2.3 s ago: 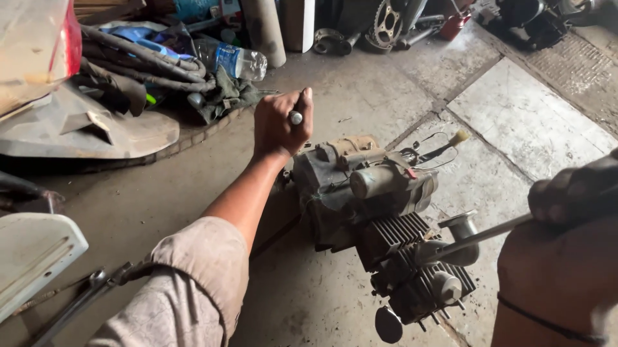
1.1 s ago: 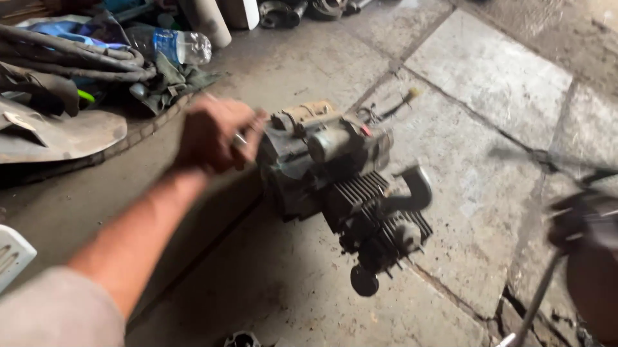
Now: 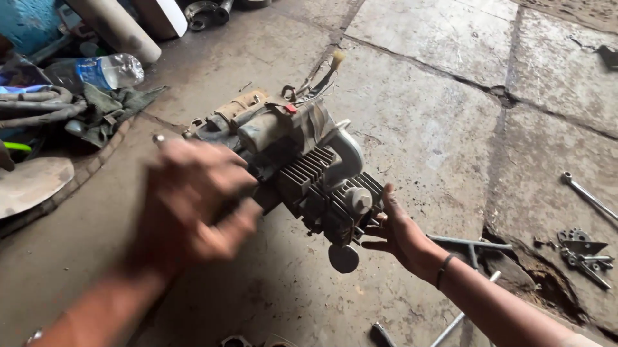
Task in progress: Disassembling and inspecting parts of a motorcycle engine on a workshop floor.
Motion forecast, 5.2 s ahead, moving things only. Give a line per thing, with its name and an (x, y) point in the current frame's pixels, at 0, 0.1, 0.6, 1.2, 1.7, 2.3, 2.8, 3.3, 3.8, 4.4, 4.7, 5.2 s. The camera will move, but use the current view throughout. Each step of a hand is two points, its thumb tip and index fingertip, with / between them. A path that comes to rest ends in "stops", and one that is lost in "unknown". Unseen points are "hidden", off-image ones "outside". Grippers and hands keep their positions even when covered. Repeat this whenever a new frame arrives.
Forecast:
left hand: (253, 202)/(243, 178) (300, 236)/(305, 215) (339, 192)/(328, 180) (338, 186)/(325, 184) (334, 189)/(324, 184) (339, 186)/(326, 181) (334, 181)/(325, 184) (335, 183)/(327, 181) (341, 183)/(325, 184) (339, 181)/(326, 173) (339, 181)/(325, 184) (343, 185)/(324, 182)
right hand: (392, 188)/(370, 199) (392, 187)/(364, 204) (393, 184)/(363, 202) (369, 165)/(359, 149) (351, 171)/(341, 152) (347, 174)/(337, 148) (347, 174)/(335, 151) (351, 166)/(338, 145) (350, 168)/(338, 149) (354, 170)/(343, 144) (360, 169)/(343, 153) (360, 170)/(341, 152)

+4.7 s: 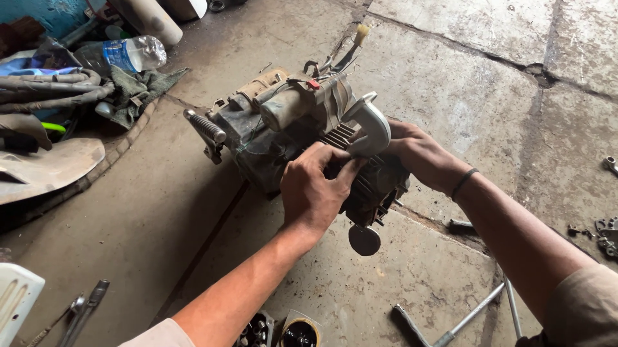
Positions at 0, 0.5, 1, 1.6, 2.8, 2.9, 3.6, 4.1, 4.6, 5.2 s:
left hand: (360, 158)/(345, 161) (364, 162)/(345, 159) (359, 164)/(342, 157) (359, 165)/(344, 161) (307, 135)/(311, 125) (312, 135)/(314, 127) (314, 139)/(313, 139) (315, 138)/(315, 141) (318, 142)/(319, 141) (319, 152)/(319, 143)
right hand: (381, 147)/(363, 130) (381, 148)/(362, 130) (381, 148)/(359, 132) (374, 151)/(359, 129) (366, 153)/(357, 112) (370, 145)/(366, 109) (369, 150)/(362, 110) (370, 150)/(366, 106) (384, 133)/(376, 103) (377, 152)/(361, 145)

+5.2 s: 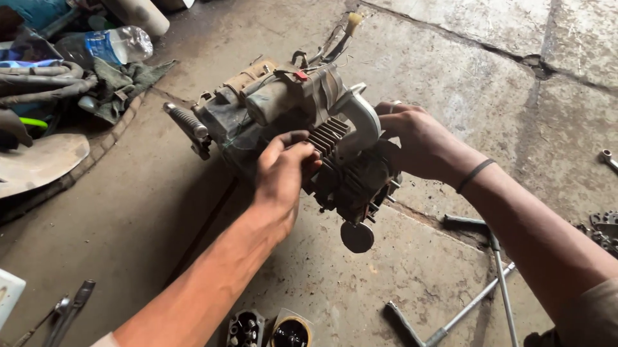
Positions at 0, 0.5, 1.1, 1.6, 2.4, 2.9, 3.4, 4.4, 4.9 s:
curved silver intake pipe: (365, 120) (365, 120) (364, 111) (366, 133) (260, 172) outside (241, 339) (263, 317) (267, 315)
left hand: (310, 148)/(311, 138) (346, 208)/(368, 222) (332, 203)/(334, 217) (360, 161)/(336, 139) (325, 184)/(321, 161) outside/(219, 323) outside/(233, 314) outside/(223, 333) outside/(225, 319)
right hand: (371, 147)/(354, 139) (363, 203)/(362, 176) (361, 132)/(372, 111) (457, 52)/(423, 44) (432, 91)/(398, 106) (465, 205)/(453, 207) (454, 232)/(448, 226) (465, 241)/(464, 235) (456, 245)/(455, 244)

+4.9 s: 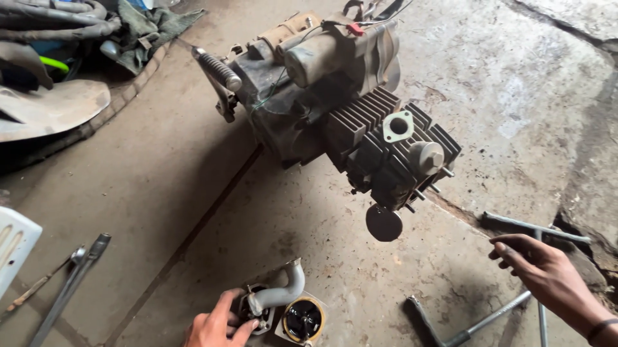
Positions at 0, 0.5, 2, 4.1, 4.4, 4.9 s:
motorcycle engine: (336, 101) (336, 101) (352, 83) (329, 106) stops
curved silver intake pipe: (285, 291) (294, 282) stops
left hand: (255, 324)/(241, 287) (238, 262)/(227, 238) (221, 65)/(222, 53) unknown
right hand: (498, 244)/(494, 242) (450, 286)/(443, 263) (511, 277)/(509, 272) (440, 275)/(453, 234) (442, 262)/(459, 233) unknown

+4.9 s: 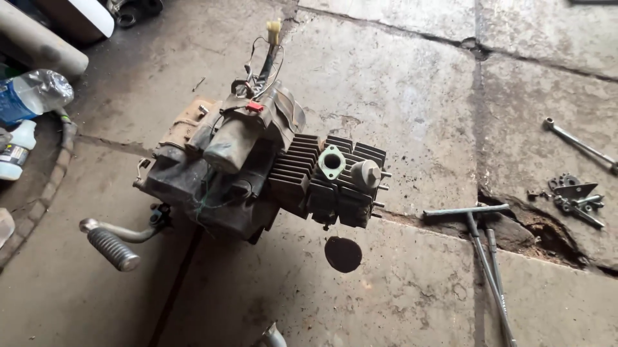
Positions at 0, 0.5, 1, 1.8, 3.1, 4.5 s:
motorcycle engine: (256, 169) (256, 169) (256, 169) (256, 178) (266, 158) (265, 180)
dark green rag: hidden hidden (377, 258) (356, 260) stops

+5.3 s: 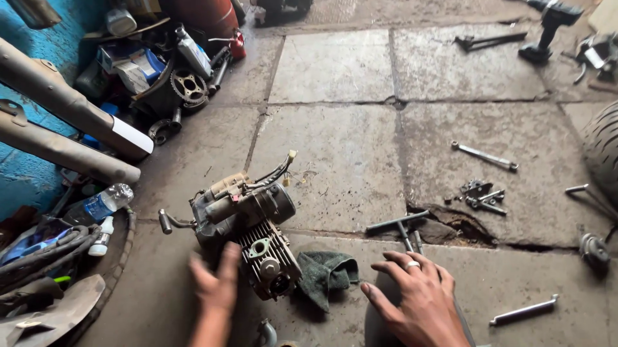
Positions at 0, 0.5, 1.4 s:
motorcycle engine: (246, 229) (260, 224) (253, 238)
left hand: (238, 250)/(194, 250) (307, 261)/(249, 262) (267, 300)/(205, 282)
right hand: (367, 291)/(376, 264) (363, 284)/(366, 264) (385, 279)/(391, 258)

